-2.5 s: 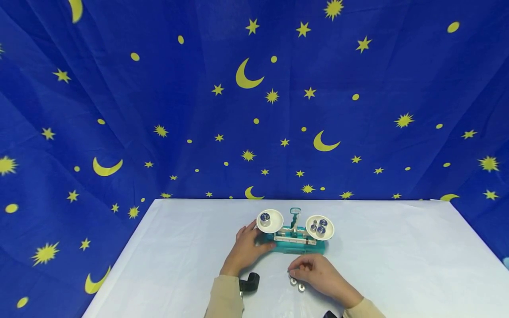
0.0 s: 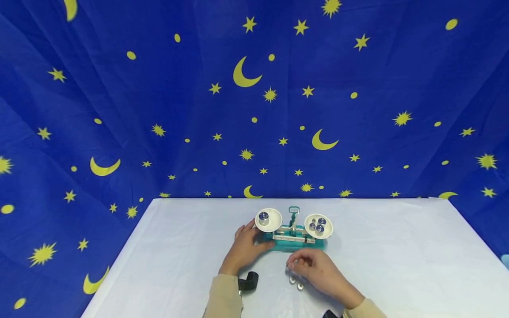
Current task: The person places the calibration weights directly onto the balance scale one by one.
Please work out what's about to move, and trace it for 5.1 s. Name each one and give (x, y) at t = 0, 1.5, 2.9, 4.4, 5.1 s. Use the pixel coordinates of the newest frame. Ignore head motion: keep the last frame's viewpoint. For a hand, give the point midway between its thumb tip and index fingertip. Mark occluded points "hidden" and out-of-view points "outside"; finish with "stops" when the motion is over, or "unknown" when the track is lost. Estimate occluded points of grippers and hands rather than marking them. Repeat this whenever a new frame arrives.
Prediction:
small silver calibration weight: (287, 269) (276, 241) (268, 228) stops
right hand: (286, 265) (275, 242) (266, 228) stops

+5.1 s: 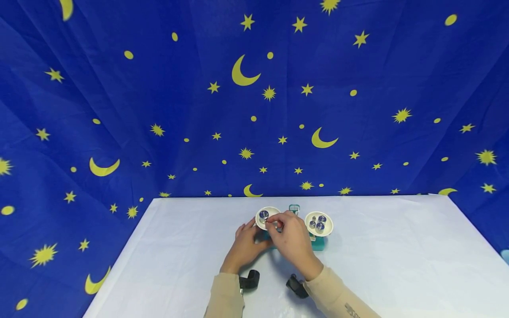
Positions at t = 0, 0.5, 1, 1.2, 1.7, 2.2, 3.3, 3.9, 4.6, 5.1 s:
right hand: (265, 224) (267, 225) (272, 235) (273, 239) (278, 248) (282, 254) (292, 271) (290, 275) stops

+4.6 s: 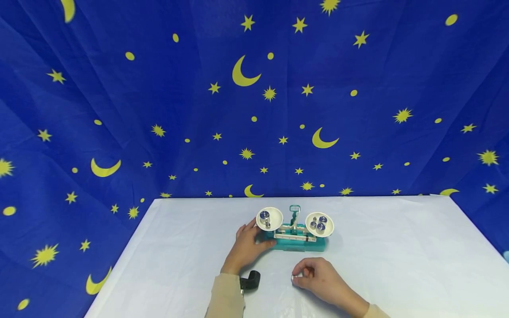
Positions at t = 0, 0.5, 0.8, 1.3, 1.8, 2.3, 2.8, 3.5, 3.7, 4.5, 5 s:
silver calibration weight: (293, 278) (293, 278) (293, 278) (293, 278) (292, 275) (291, 270) (287, 262) (282, 253) (281, 250) (277, 236) (276, 229)
right hand: (291, 279) (291, 280) (290, 279) (290, 277) (290, 274) (289, 268) (285, 262) (281, 254) (280, 250) (277, 238) (276, 231)

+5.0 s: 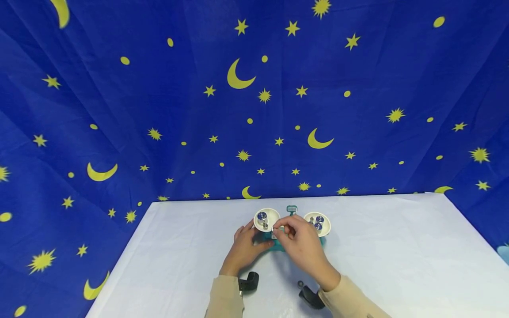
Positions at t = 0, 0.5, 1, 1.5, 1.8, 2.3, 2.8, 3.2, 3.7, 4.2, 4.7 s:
silver calibration weight: (273, 230) (271, 225) (270, 221) stops
right hand: (273, 231) (269, 226) (269, 222) (267, 219) (267, 218) (268, 215) (268, 216) (268, 216) (268, 216) (267, 217) (270, 220)

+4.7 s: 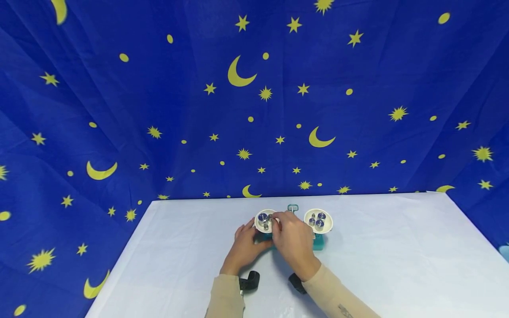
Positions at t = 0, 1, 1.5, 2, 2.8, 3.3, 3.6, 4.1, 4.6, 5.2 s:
right hand: (271, 219) (285, 233) (292, 246) (295, 255) (298, 268) (295, 278) (295, 282) (295, 287) stops

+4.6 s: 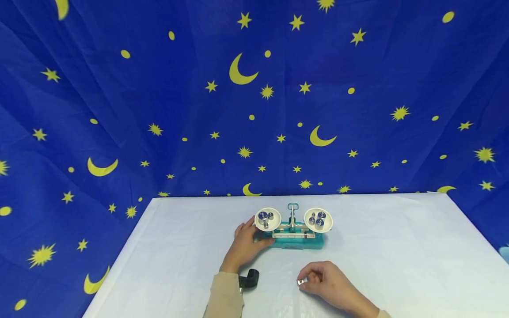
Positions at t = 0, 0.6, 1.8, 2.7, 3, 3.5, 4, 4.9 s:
silver calibration weight: (301, 282) (301, 281) (300, 281) (297, 277) (294, 272) (290, 264) (286, 258) (277, 246)
right hand: (296, 284) (297, 284) (297, 283) (295, 278) (292, 274) (288, 267) (284, 260) (275, 248)

